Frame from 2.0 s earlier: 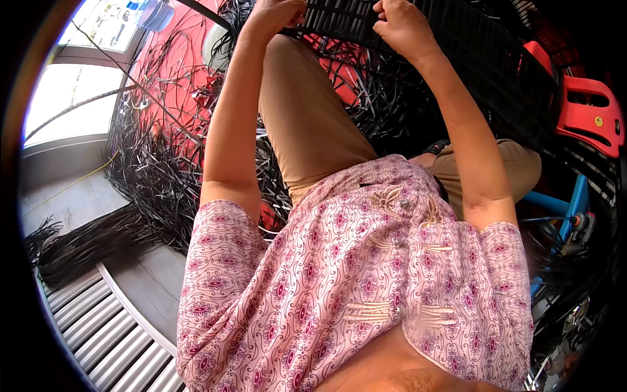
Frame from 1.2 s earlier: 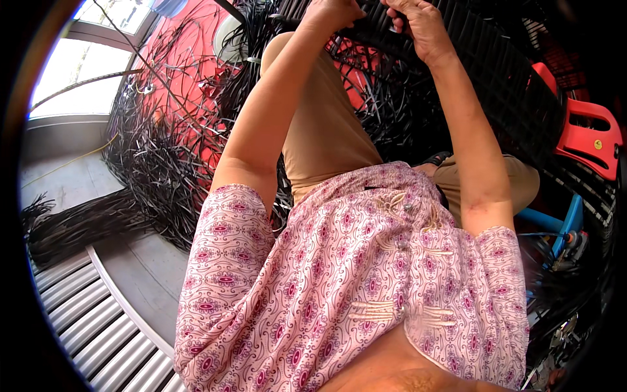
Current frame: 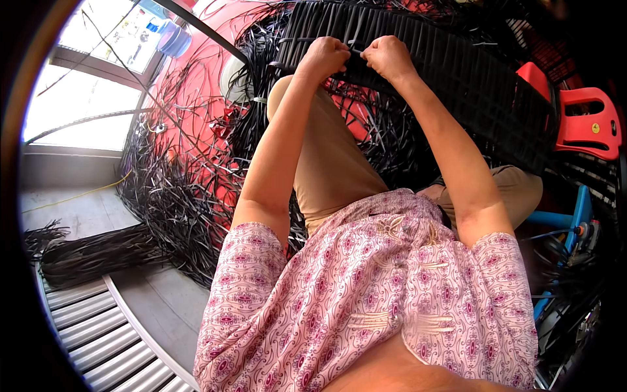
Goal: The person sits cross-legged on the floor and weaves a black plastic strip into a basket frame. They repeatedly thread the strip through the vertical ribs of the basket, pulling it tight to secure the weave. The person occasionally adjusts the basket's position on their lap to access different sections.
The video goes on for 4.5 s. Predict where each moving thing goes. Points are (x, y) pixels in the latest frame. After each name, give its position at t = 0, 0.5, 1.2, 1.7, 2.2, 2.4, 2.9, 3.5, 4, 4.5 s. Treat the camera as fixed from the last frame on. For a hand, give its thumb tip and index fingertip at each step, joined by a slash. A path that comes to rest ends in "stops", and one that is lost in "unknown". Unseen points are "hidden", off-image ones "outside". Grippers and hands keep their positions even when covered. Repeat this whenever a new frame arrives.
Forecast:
black woven basket frame: (446, 69) (443, 68) (429, 64) (438, 68) (443, 67) (437, 66) (438, 66) (427, 66) (420, 62) (430, 63)
black plastic weaving strip: (356, 52) (340, 45) (328, 31) (344, 31) (345, 38) (335, 43) (338, 47) (298, 41) (306, 29) (320, 34)
left hand: (350, 55)/(347, 54) (330, 45)/(328, 47) (301, 16)/(302, 24) (331, 46)/(324, 50) (325, 50)/(324, 48) (327, 48)/(327, 49) (329, 48)/(329, 48) (277, 35)/(277, 41) (289, 27)/(288, 33) (311, 40)/(305, 45)
right hand: (362, 52)/(366, 55) (355, 51)/(357, 47) (335, 20)/(334, 30) (349, 28)/(348, 34) (349, 36)/(348, 42) (346, 44)/(348, 51) (343, 46)/(348, 50) (316, 35)/(319, 32) (314, 20)/(312, 28) (322, 27)/(321, 33)

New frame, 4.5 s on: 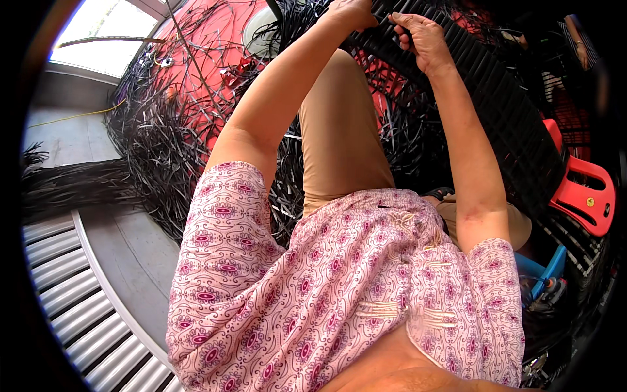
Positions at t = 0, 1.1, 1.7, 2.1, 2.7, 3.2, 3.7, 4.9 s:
black woven basket frame: (480, 90) (473, 84) (482, 89) (467, 71) (462, 68) (467, 73) (467, 70) (466, 64)
black plastic weaving strip: (385, 18) (361, 24) (369, 24) (349, 17) (343, 0) (357, 6) (350, 10) (345, 17)
left hand: (370, 20)/(361, 22) (362, 29)/(353, 28) (359, 25)/(348, 23) (336, 12)/(333, 17) outside (349, 17)/(339, 13) (342, 13)/(341, 15) (326, 2)/(326, 5)
right hand: (395, 13)/(390, 18) (376, 34)/(378, 36) (373, 28)/(375, 31) (375, 28)/(366, 12) outside/(344, 1) outside/(357, 2) (354, 12)/(358, 13) (364, 35)/(371, 18)

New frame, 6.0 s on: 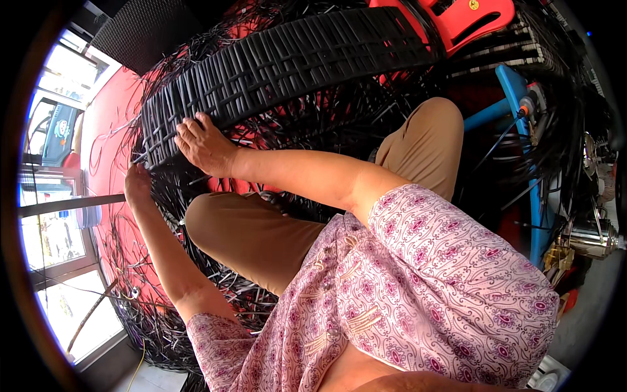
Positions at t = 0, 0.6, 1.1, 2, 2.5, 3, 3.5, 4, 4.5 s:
black woven basket frame: (269, 69) (270, 70) (282, 64) (287, 66) (281, 91) (287, 81) stops
black plastic weaving strip: (145, 160) (143, 164) (288, 89) (295, 90) (287, 115) hidden hidden hidden hidden
left hand: (131, 169)/(133, 168) (145, 161)/(149, 157) (138, 163)/(143, 160) (136, 171)/(139, 169) (139, 177)/(143, 175) (141, 173)/(145, 173) (147, 175)/(149, 176) (148, 173)/(150, 172) (151, 173)/(155, 174)
right hand: (186, 156)/(177, 139) (233, 140)/(229, 121) (427, 42)/(426, 40) (436, 63)/(436, 68) (461, 54)/(472, 53) (359, 88)/(369, 71) (340, 85)/(356, 62) (326, 109)/(333, 88) (292, 123)/(300, 95)

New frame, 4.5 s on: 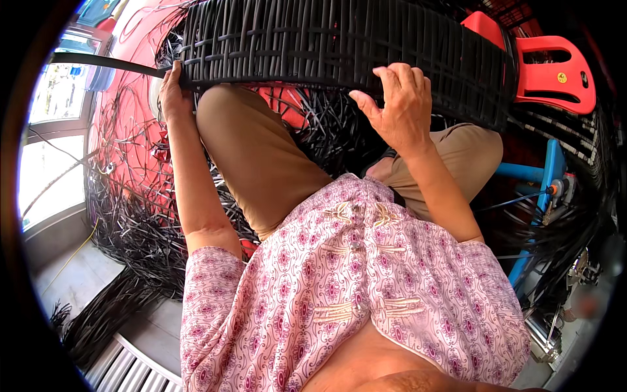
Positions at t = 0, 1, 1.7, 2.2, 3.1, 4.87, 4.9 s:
black woven basket frame: (362, 41) (334, 40) (319, 32) (309, 34) (304, 33) (333, 23) (338, 22)
left hand: (178, 66)/(181, 67) (177, 64)/(181, 68) (179, 64)/(183, 70) (178, 64)/(181, 66) (178, 79)/(181, 79) (211, 81)/(204, 64) (211, 79)/(204, 64)
right hand: (354, 91)/(377, 70) (297, 92)/(313, 67) (245, 62)/(252, 37) (229, 87)/(229, 65) (226, 84)/(216, 70) (284, 75)/(277, 64) (284, 72)/(277, 62)

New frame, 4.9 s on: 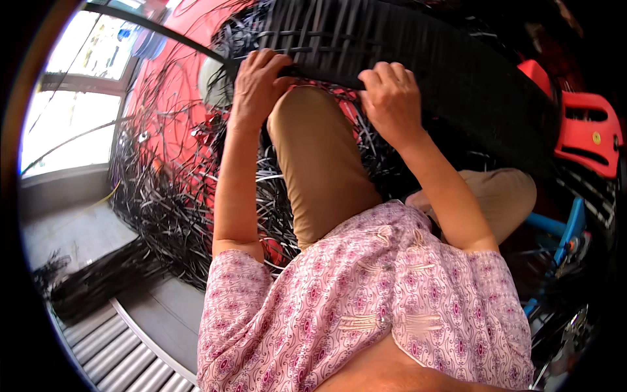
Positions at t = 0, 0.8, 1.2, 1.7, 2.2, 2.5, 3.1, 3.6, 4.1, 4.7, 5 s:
black woven basket frame: (426, 57) (458, 72) (464, 87) (465, 90) (467, 95) (471, 99) (457, 86) (436, 79) (421, 78) (415, 81) (420, 77)
left hand: (290, 79)/(287, 61) (408, 106)/(417, 84) (433, 129)/(440, 106) (440, 129)/(449, 118) (481, 153)/(490, 136) (485, 156)/(490, 144) (515, 175)/(526, 145) (429, 110)/(419, 79) (337, 77)/(313, 68) (237, 77)/(239, 92) (242, 70)/(242, 82)
right hand: (366, 91)/(364, 81) (430, 112)/(435, 106) (471, 145)/(482, 131) (472, 138)/(478, 135) (505, 160)/(512, 153) (523, 173)/(530, 166) (526, 170)/(534, 163) (523, 182)/(529, 178) (523, 182)/(529, 179) (524, 180)/(531, 175) (524, 175)/(533, 171)

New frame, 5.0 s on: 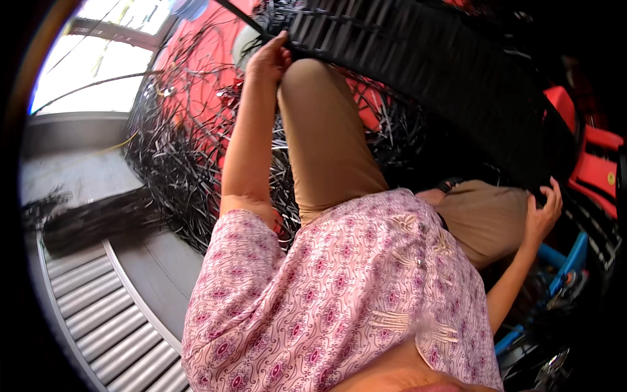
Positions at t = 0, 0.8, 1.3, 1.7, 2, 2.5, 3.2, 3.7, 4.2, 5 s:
black woven basket frame: (451, 69) (449, 57) (437, 49) (446, 56) (443, 54) (446, 58) (476, 75) (482, 84) (499, 98) (506, 111)
left hand: (284, 32)/(281, 43) (281, 33)/(281, 40) (298, 42)/(292, 42) (323, 47)/(320, 29) (327, 41)/(322, 26) (329, 36)/(322, 23) (385, 71)/(391, 49) (407, 84)/(418, 73) (450, 117)/(463, 101) (517, 179)/(532, 167)
right hand: (535, 194)/(545, 191) (497, 126)/(509, 115) (371, 63)/(370, 52) (360, 52)/(363, 45) (357, 41)/(360, 39) (359, 36)/(365, 36) (434, 84)/(440, 75) (434, 88)/(436, 86) (490, 134)/(495, 138) (533, 184)/(538, 180)

